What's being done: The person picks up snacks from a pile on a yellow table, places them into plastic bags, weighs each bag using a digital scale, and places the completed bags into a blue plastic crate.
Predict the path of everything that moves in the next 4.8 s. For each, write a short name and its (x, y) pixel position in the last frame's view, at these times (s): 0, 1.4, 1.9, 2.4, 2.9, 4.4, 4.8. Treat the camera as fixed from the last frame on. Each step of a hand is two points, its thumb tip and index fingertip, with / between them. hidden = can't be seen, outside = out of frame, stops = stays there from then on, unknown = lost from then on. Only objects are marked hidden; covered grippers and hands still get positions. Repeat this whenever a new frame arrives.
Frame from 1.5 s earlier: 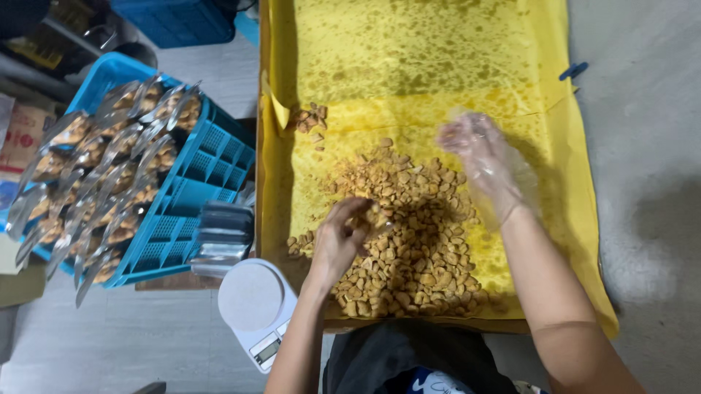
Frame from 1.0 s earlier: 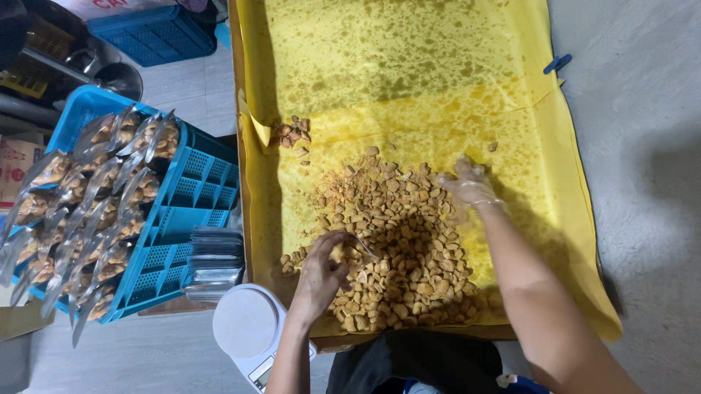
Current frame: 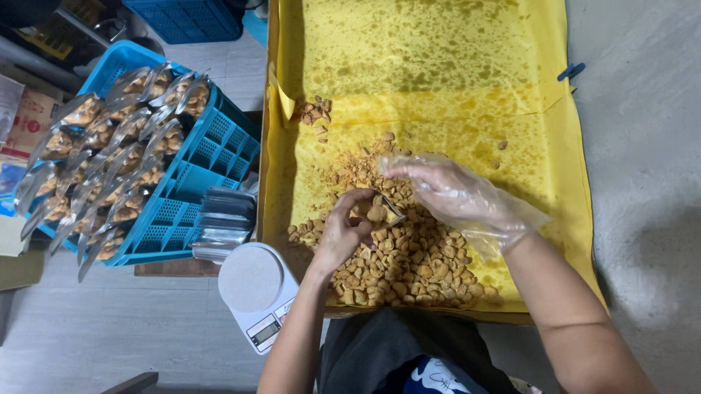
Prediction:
clear and silver snack pouch: (378, 213) (215, 290) (210, 295) (210, 295) (210, 255) (311, 271) (329, 303)
left hand: (371, 226)/(373, 192) (183, 310)/(172, 283) (357, 381)/(356, 341) (210, 358)/(175, 337) (179, 253)/(174, 254) (286, 227)/(272, 229) (296, 260)/(291, 240)
right hand: (406, 189)/(374, 173) (370, 227)/(357, 214) (373, 221)/(364, 209) (343, 241)/(335, 223) (338, 263)/(333, 251) (346, 241)/(326, 230) (312, 248)/(303, 245)

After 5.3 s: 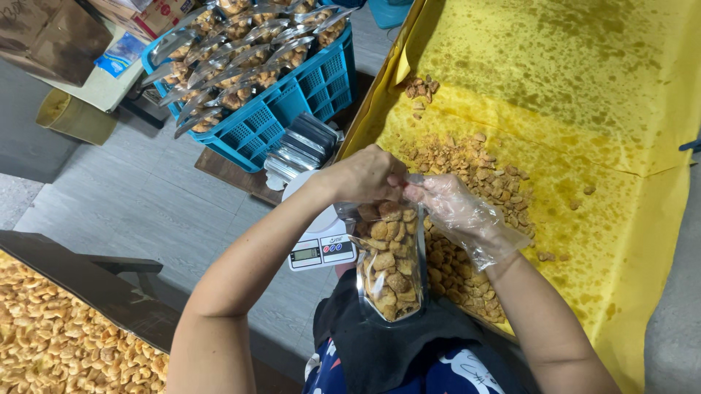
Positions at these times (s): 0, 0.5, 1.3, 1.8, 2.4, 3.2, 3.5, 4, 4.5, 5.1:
clear and silver snack pouch: (389, 250) (389, 250) (344, 156) outside (281, 2) outside stops
clear and silver snack pouch: hidden hidden hidden hidden hidden hidden hidden (278, 178) (277, 140) (484, 238)
left hand: (401, 195)/(392, 188) (348, 205)/(342, 206) (316, 140)/(334, 120) outside outside (277, 180)/(271, 180) (287, 187)/(285, 188) (285, 180)/(285, 186) (277, 153)/(254, 123) (491, 213)/(481, 223)
right hand: (406, 191)/(393, 186) (405, 195)/(395, 194) (353, 113)/(343, 113) outside outside (356, 120)/(355, 115) (372, 140)/(371, 134) (375, 159)/(373, 155) (398, 149)/(410, 120) (485, 161)/(491, 132)

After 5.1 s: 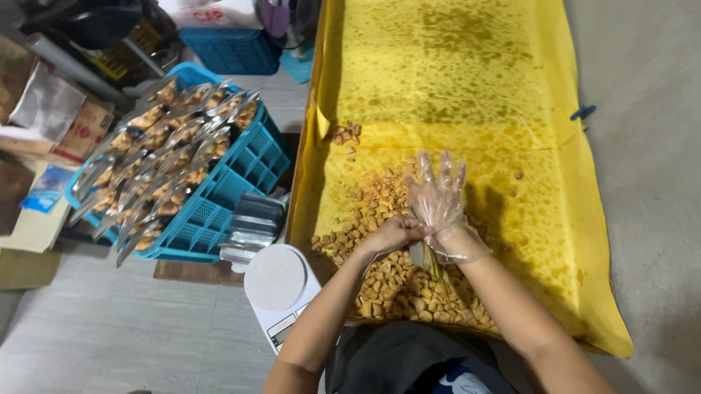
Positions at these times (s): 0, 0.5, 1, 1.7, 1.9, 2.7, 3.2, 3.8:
clear and silver snack pouch: (430, 254) (402, 197) (403, 215) (407, 215) (410, 221) (400, 217) (392, 221) (393, 215)
left hand: (427, 230)/(424, 241) (372, 206)/(393, 180) (406, 232)/(405, 232) (397, 231)/(401, 221) (392, 236)/(402, 214) (359, 220)/(348, 204) (351, 220)/(349, 223) (349, 210)/(351, 211)
right hand: (407, 185)/(399, 161) (451, 195)/(447, 179) (404, 224)/(402, 225) (406, 230)/(402, 234) (410, 216)/(405, 215) (409, 221)/(408, 219) (436, 220)/(420, 208) (440, 215)/(432, 211)

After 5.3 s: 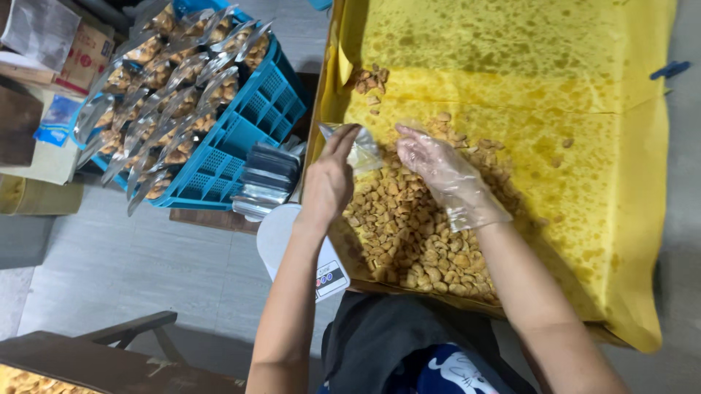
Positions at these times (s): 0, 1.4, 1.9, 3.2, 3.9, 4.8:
clear and silver snack pouch: (356, 149) (383, 172) (383, 179) (482, 182) (427, 172) (422, 187)
left hand: (334, 173)/(359, 132) (363, 185)/(377, 150) (364, 191)/(377, 156) (484, 205)/(472, 160) (411, 183)/(411, 145) (407, 196)/(407, 162)
right hand: (394, 164)/(391, 140) (428, 236)/(441, 193) (437, 247)/(430, 229) (520, 155)/(532, 133) (546, 233)/(559, 228) (483, 247)/(484, 218)

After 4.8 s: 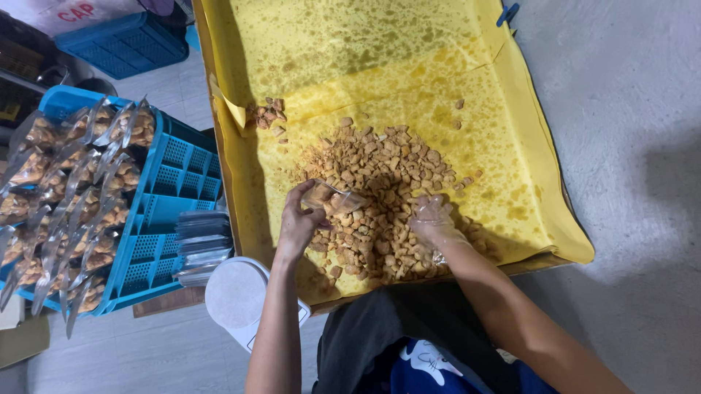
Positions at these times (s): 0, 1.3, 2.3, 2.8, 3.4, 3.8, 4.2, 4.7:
clear and silver snack pouch: (333, 200) (370, 185) (342, 192) (357, 197) (360, 193) (353, 198) (346, 202) (356, 195)
handful of golden snack pieces: hidden hidden (415, 230) (386, 168) (359, 195) hidden hidden hidden
handful of golden snack pieces: hidden hidden hidden hidden hidden hidden (428, 202) (413, 184)
left hand: (321, 214)/(311, 183) (373, 199)/(357, 164) (334, 209)/(322, 173) (360, 212)/(345, 174) (358, 206)/(354, 175) (339, 207)/(342, 177) (332, 214)/(331, 181) (343, 215)/(338, 177)
right hand: (419, 229)/(412, 202) (427, 140)/(409, 133) (409, 230)/(406, 215) (406, 138)/(385, 146) (390, 169)/(359, 177) (474, 166)/(490, 159) (422, 203)/(433, 193) (416, 171)/(407, 167)

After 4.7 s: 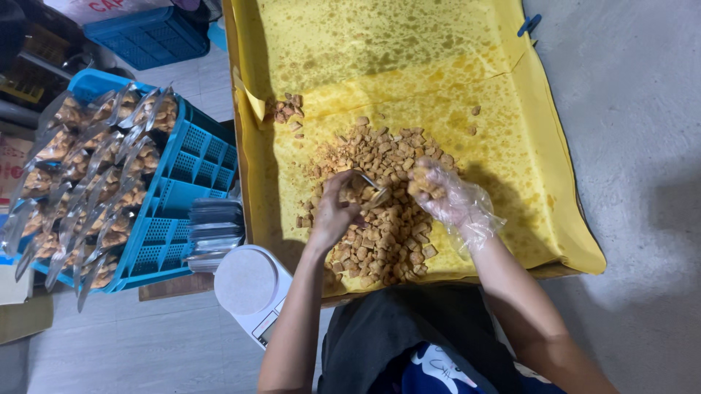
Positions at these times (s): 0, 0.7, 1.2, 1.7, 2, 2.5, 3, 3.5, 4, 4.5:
clear and silver snack pouch: (368, 192) (373, 195) (362, 200) (358, 204) (356, 206) (357, 199) (350, 191) (365, 180) (366, 197) (323, 226)
handful of golden snack pieces: (425, 184) (373, 196) hidden hidden hidden hidden hidden hidden hidden hidden
left hand: (354, 211)/(352, 173) (372, 205)/(364, 170) (361, 209)/(364, 181) (349, 216)/(348, 187) (342, 220)/(345, 190) (345, 212)/(347, 183) (336, 205)/(338, 176) (358, 196)/(355, 165) (353, 209)/(359, 178) (307, 241)/(312, 210)
right hand: (429, 172)/(420, 167) (359, 175)/(347, 142) (497, 157)/(499, 143) (452, 184)/(447, 166) (441, 180)/(447, 165) (453, 153)/(456, 148) (461, 114)/(462, 109) (430, 133)/(418, 128) (405, 149)/(399, 142) (403, 184)/(402, 180)

